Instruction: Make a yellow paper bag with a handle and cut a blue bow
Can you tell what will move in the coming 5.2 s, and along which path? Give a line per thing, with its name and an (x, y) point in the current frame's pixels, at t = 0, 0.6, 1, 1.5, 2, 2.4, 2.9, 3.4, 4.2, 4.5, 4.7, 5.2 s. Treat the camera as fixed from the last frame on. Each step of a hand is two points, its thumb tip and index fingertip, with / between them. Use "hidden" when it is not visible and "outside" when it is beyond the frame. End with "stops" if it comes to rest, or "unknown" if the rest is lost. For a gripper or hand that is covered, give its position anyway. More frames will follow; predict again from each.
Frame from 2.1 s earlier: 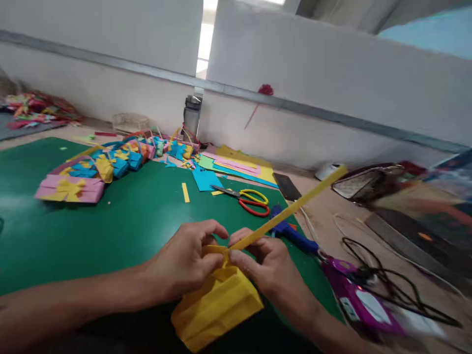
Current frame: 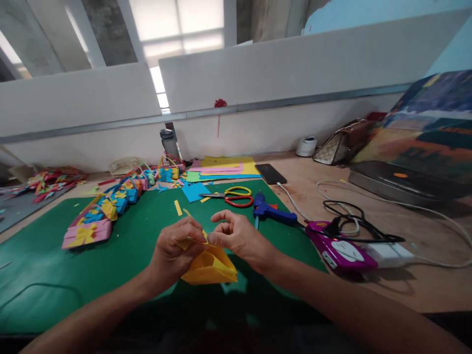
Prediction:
yellow paper bag: (209, 265) (203, 252) (204, 255) (202, 250) (201, 246) (208, 222) (211, 224) (213, 227) (204, 226) (207, 220) (209, 220) (212, 197)
long yellow paper strip: (195, 224) (181, 206) (176, 215) (196, 234) (188, 232) (182, 231) (174, 230) (178, 233) hidden hidden hidden hidden
left hand: (207, 239)/(206, 246) (200, 233)/(202, 241) (199, 236)/(204, 237) (202, 234)/(206, 245) (202, 227)/(204, 236) (209, 204)/(208, 214) (213, 206)/(207, 213) (212, 207)/(211, 214) (209, 206)/(207, 216) (209, 202)/(207, 213) (210, 202)/(208, 214) (203, 187)/(206, 186)
right hand: (201, 239)/(212, 222) (205, 241)/(202, 244) (212, 236)/(208, 248) (209, 235)/(206, 242) (211, 220)/(208, 230) (212, 198)/(215, 205) (223, 188)/(222, 204) (221, 203)/(221, 210) (219, 206)/(217, 215) (224, 207)/(219, 213) (223, 204)/(219, 213) (228, 189)/(228, 198)

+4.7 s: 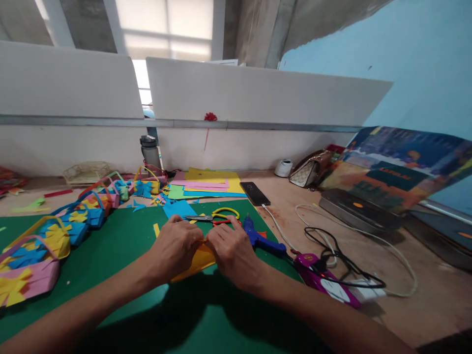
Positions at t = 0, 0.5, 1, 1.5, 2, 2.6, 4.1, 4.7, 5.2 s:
yellow paper bag: (198, 261) (203, 233) (208, 220) (197, 234) (197, 230) (189, 258) (208, 304) (211, 292) (213, 285)
long yellow paper strip: hidden hidden (176, 167) (166, 190) (174, 184) (231, 218) (216, 239) (220, 242) (207, 236)
left hand: (199, 236)/(195, 250) (193, 221)/(197, 218) (161, 191)/(169, 212) (184, 206)/(179, 199) (184, 215)/(183, 213) (188, 234)/(182, 232) (197, 277)/(198, 283) (202, 261)/(200, 269) (207, 254)/(206, 259)
right hand: (214, 241)/(209, 250) (221, 223)/(221, 233) (229, 215)/(226, 220) (212, 230)/(216, 234) (213, 227)/(217, 231) (209, 237)/(204, 231) (212, 227)/(203, 222) (214, 236)/(205, 243) (212, 235)/(211, 241)

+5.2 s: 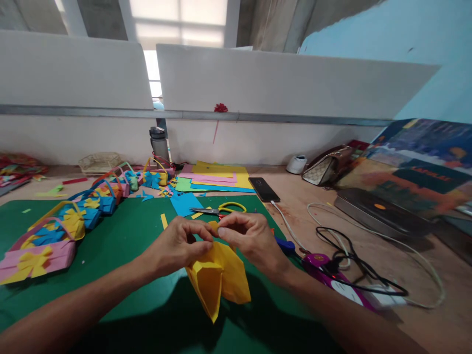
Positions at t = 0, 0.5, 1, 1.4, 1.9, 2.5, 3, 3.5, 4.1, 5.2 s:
yellow paper bag: (218, 276) (218, 270) (202, 251) (200, 250) (208, 266) (218, 269) (223, 266) (205, 242) (201, 238) (203, 237)
long yellow paper strip: (213, 228) (214, 230) (200, 220) (198, 217) (202, 225) (208, 231) (209, 232) (195, 212) stops
blue hot glue gun: (285, 245) (285, 245) (260, 234) (254, 229) (248, 216) (240, 212) (245, 211) (252, 240) (238, 250) (238, 248)
left hand: (212, 246)/(212, 251) (210, 243)/(211, 253) (201, 235)/(201, 242) (199, 229)/(199, 236) (207, 236)/(202, 240) (211, 243)/(208, 247) (213, 245)/(209, 249) (197, 225)/(194, 229) (196, 221)/(193, 225) (197, 221)/(194, 226)
right hand: (218, 227)/(217, 233) (215, 230)/(217, 236) (275, 241)/(273, 238) (277, 244)/(261, 225) (240, 235)/(242, 234) (226, 232)/(234, 234) (231, 228)/(234, 233) (241, 257)/(235, 229) (244, 260)/(232, 232) (246, 261)/(236, 230)

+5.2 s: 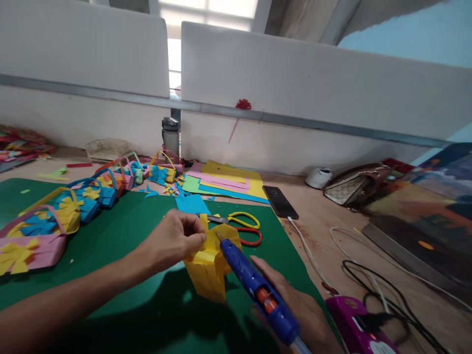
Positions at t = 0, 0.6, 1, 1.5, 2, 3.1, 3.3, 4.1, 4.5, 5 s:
yellow paper bag: (211, 262) (210, 259) (211, 263) (211, 261) (208, 255) (224, 330) (218, 312) (230, 311) (220, 313) (219, 279)
long yellow paper strip: (204, 222) (202, 221) (205, 225) (204, 221) (199, 217) (220, 266) (217, 258) (242, 279) (238, 299) (254, 268)
blue hot glue gun: (256, 286) (257, 285) (256, 288) (256, 282) hidden (362, 324) stops
left hand: (205, 239)/(201, 243) (204, 238)/(200, 242) (207, 240)/(202, 245) (207, 239)/(202, 244) (205, 237)/(196, 239) (214, 290)/(209, 298) (206, 281)/(207, 294) (223, 289)/(225, 310) (218, 286)/(211, 306) (201, 270)/(204, 287)

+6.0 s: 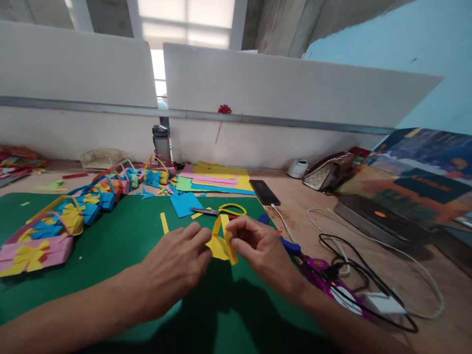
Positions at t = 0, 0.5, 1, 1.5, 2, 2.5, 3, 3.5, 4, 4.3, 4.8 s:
yellow paper bag: (215, 248) (222, 255) (210, 246) (221, 252) (216, 272) (214, 264) (221, 260) (221, 263) (223, 269) (222, 271) (221, 260)
long yellow paper strip: (226, 228) (221, 242) (223, 232) (235, 226) (229, 243) (226, 231) (226, 229) (225, 230) (225, 230) (225, 230) (220, 226)
left hand: (196, 255)/(201, 261) (207, 255)/(217, 264) (207, 252)/(220, 254) (206, 254)/(210, 266) (200, 257)/(204, 267) (213, 244)/(219, 255) (221, 248)/(222, 257) (220, 250)/(222, 260) (221, 250)/(218, 255) (222, 249)/(221, 255) (226, 239)/(219, 247)
right hand: (232, 239)/(226, 234) (230, 248)/(231, 232) (227, 248)/(227, 252) (242, 247)/(247, 254) (235, 247)/(234, 257) (229, 233)/(232, 241) (230, 230)/(234, 237) (230, 230)/(231, 238) (230, 231)/(230, 238) (230, 231)/(230, 239) (233, 224)/(232, 230)

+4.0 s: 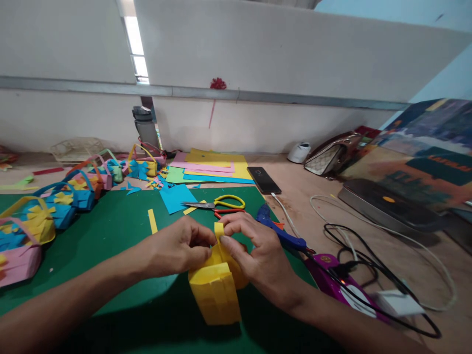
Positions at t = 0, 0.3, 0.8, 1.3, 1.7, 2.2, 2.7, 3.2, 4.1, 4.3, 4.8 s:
yellow paper bag: (217, 283) (216, 285) (215, 273) (218, 268) (218, 260) (223, 263) (226, 268) (227, 257) (200, 282) (197, 273) (207, 270)
left hand: (215, 258)/(212, 265) (216, 256)/(216, 262) (220, 245)/(213, 253) (218, 239)/(219, 250) (219, 237)/(221, 249) (219, 237)/(225, 245) (225, 240)/(225, 245) (217, 243)/(224, 235) (170, 268)/(163, 279) (169, 261)/(163, 273) (179, 254)/(176, 259)
right hand: (226, 233)/(226, 243) (226, 234)/(226, 245) (228, 227)/(227, 234) (226, 237)/(226, 242) (227, 238)/(231, 249) (230, 239)/(232, 249) (230, 234)/(230, 249) (229, 235)/(226, 242) (232, 247)/(225, 229) (219, 258)/(216, 238) (220, 252)/(220, 249)

